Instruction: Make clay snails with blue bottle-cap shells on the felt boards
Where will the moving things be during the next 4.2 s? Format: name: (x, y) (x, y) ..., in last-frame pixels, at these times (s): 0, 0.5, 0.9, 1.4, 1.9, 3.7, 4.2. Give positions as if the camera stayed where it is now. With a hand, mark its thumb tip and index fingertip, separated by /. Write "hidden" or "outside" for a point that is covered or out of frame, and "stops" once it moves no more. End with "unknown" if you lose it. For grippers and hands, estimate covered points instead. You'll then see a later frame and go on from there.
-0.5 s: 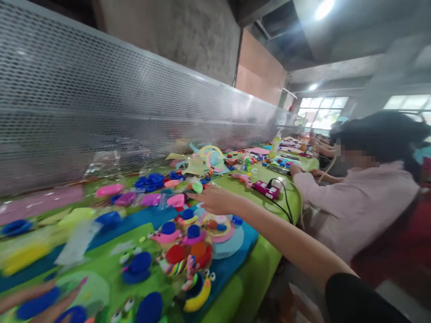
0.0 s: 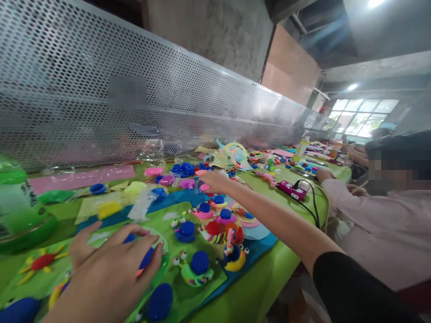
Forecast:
clear bag of white clay: (141, 205) (138, 208) (124, 218) (157, 238) (160, 241) (150, 196) (164, 198)
right hand: (202, 189)/(200, 182) (148, 204)/(151, 194) (137, 216)/(133, 203) (172, 223)/(155, 226) (174, 243)/(160, 244) (254, 193)/(258, 197) (238, 193)/(236, 198)

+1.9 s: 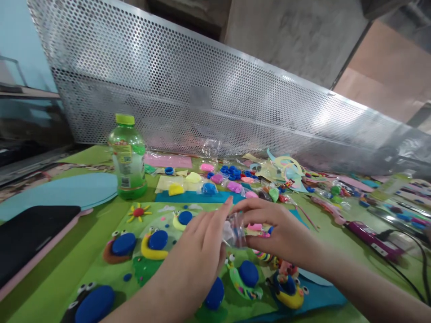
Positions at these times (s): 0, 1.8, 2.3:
clear bag of white clay: (233, 231) (209, 186) (219, 191)
left hand: (215, 239)/(235, 202) (207, 190)/(202, 177) (238, 232)/(231, 213)
right hand: (238, 239)/(229, 234) (317, 220)/(321, 226) (298, 212)/(293, 217)

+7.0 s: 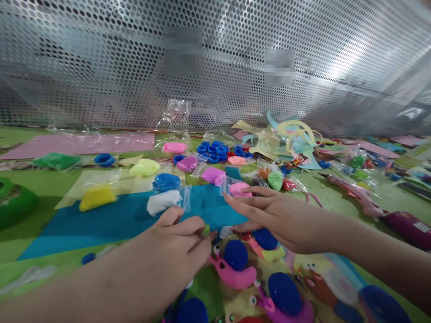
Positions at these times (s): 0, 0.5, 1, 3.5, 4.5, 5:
left hand: (196, 256)/(205, 258) (184, 277)/(203, 253) (192, 257)/(204, 259) (200, 250)/(212, 249) (186, 246)/(205, 229) unknown
right hand: (267, 220)/(226, 202) (266, 218)/(220, 197) (267, 218)/(222, 200) (271, 230)/(235, 192) (307, 206)/(283, 160) (327, 187)/(311, 140)

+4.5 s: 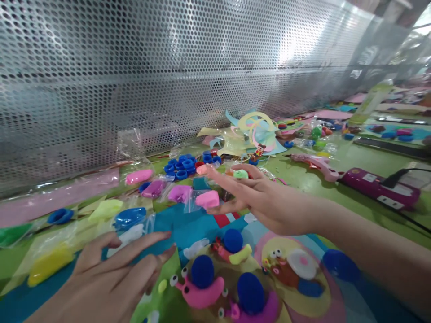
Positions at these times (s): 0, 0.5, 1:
right hand: (255, 203)/(208, 174) (274, 176)/(240, 142) (255, 200)/(246, 212)

